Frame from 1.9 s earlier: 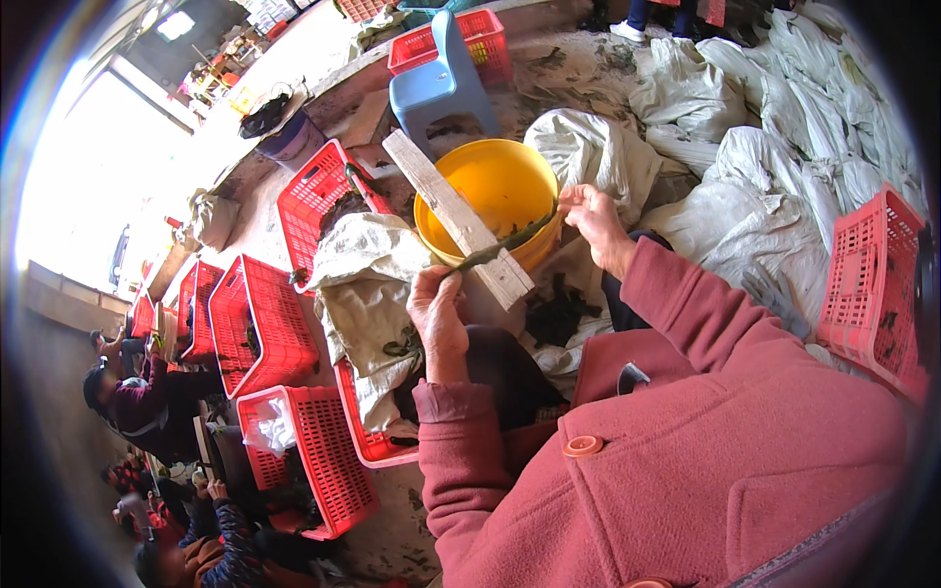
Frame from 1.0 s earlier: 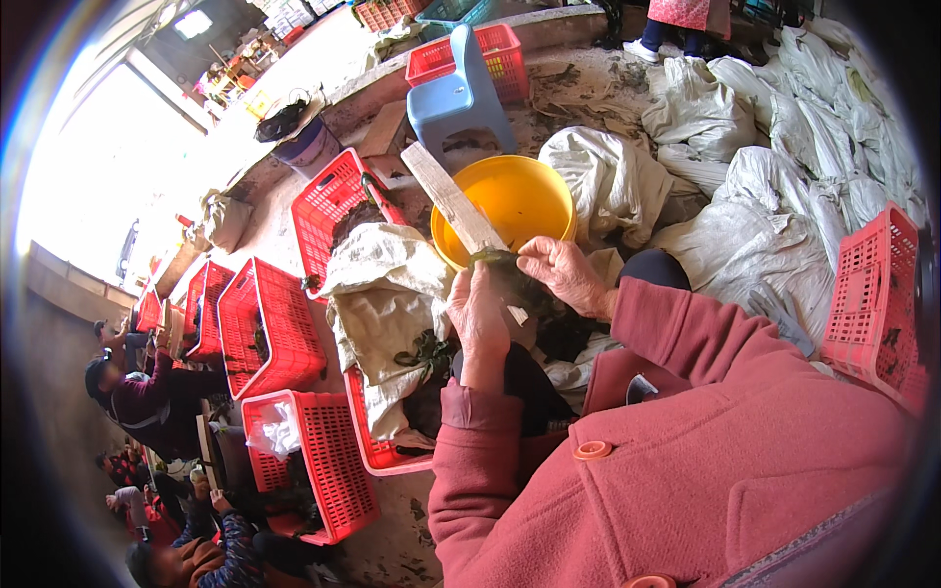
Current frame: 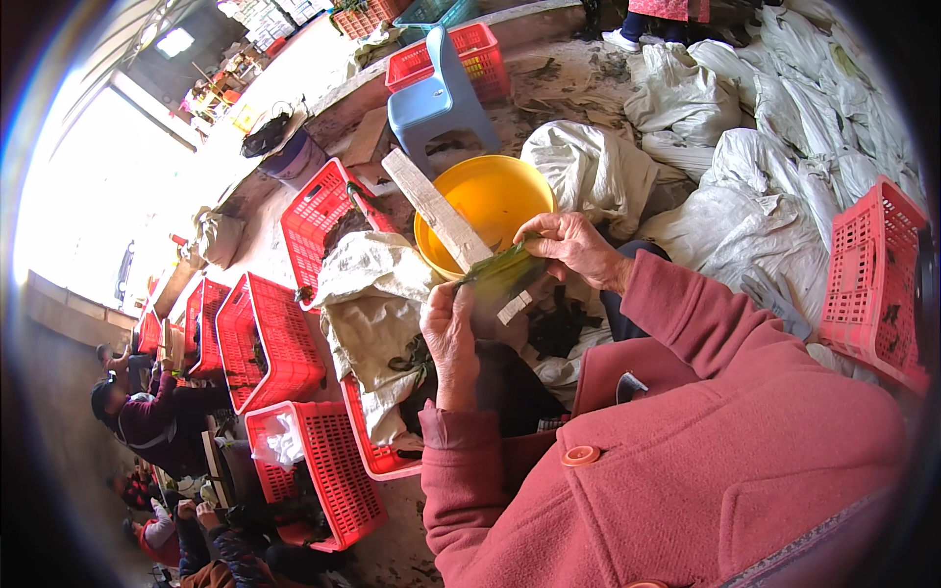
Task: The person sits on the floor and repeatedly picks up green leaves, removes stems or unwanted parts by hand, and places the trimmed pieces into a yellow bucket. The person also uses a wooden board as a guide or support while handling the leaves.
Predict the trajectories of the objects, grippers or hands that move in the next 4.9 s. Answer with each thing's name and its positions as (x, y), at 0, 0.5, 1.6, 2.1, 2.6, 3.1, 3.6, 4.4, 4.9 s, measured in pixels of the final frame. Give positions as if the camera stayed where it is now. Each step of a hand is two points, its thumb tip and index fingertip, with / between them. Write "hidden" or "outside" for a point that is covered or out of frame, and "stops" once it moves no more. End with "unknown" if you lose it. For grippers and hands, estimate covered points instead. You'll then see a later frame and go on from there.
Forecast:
left hand: (465, 289)/(469, 283) (458, 299)/(458, 287) (456, 296)/(455, 291) (457, 266)/(458, 256) (489, 275)/(477, 263) (493, 277)/(486, 262) (505, 279)/(500, 266) (501, 276)/(499, 271) (487, 272)/(493, 275)
right hand: (527, 245)/(519, 245) (528, 247)/(520, 246) (518, 239)/(508, 238) (522, 290)/(513, 280) (505, 252)/(506, 246) (500, 255)/(499, 250) (514, 276)/(510, 273) (511, 274)/(513, 268) (508, 287)/(496, 260)

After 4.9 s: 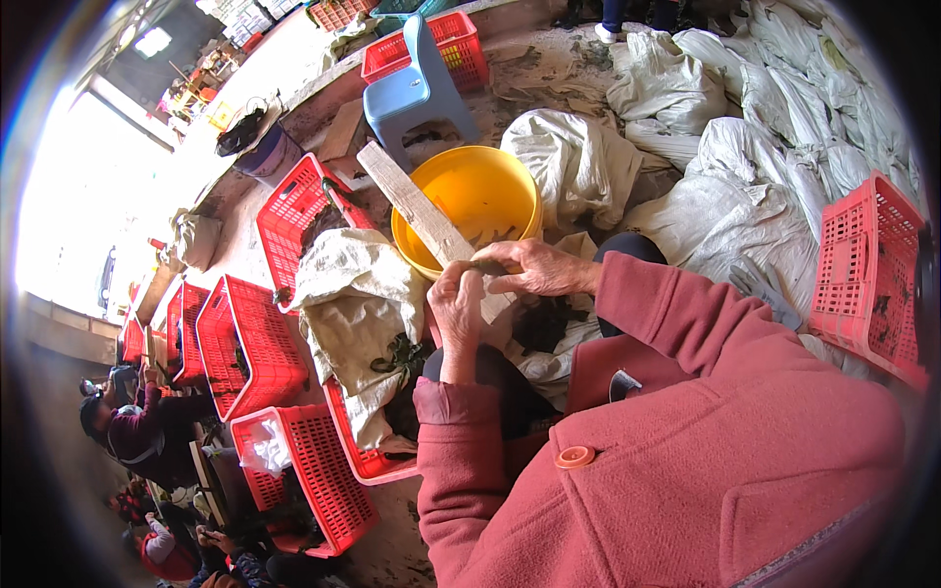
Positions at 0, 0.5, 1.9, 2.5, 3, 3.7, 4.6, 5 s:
green seaweed strip: (490, 268) (499, 272) (496, 269) (387, 280) (455, 260) (505, 237) (476, 268) (483, 262)
left hand: (468, 270)/(475, 273) (484, 263)/(494, 274) (350, 341)/(360, 338) (358, 299)/(375, 289) (429, 305)/(420, 286) (492, 270)/(499, 261) (465, 267)/(476, 256) (495, 273)/(492, 254)
right hand: (491, 286)/(478, 257) (491, 290)/(485, 270) (493, 236)/(484, 253) (408, 285)/(396, 285) (448, 234)/(439, 234) (500, 200)/(493, 203) (505, 308)/(492, 298) (494, 268)/(487, 261)

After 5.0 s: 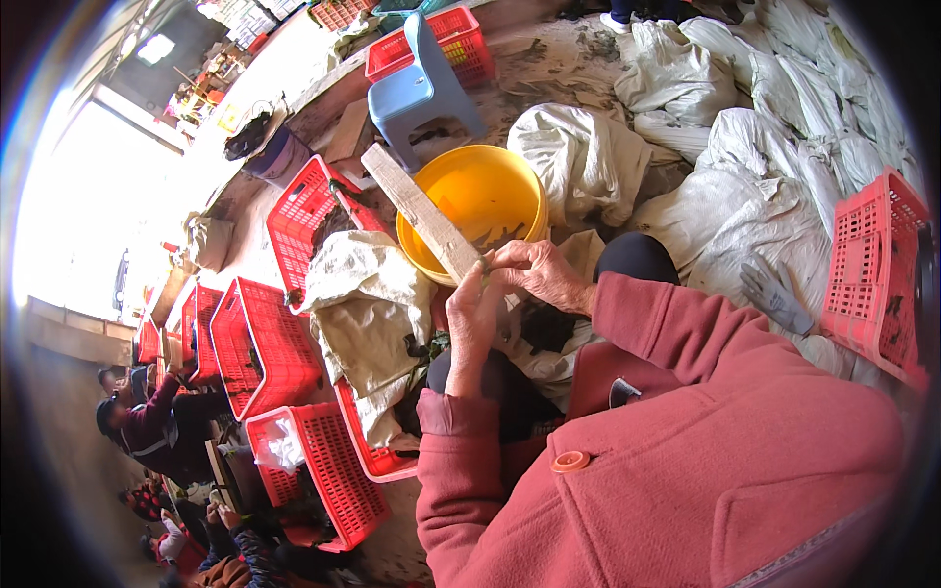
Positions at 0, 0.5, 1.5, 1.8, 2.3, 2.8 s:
left hand: (497, 277)/(494, 257) (500, 284)/(499, 279) (484, 247)/(484, 234) (482, 247)/(474, 235) (488, 278)/(487, 260) (481, 283)/(479, 272)
right hand: (495, 273)/(489, 266) (500, 262)/(492, 264) (498, 244)/(488, 237) (491, 243)/(485, 240) (505, 227)/(497, 231) (510, 235)/(506, 241)

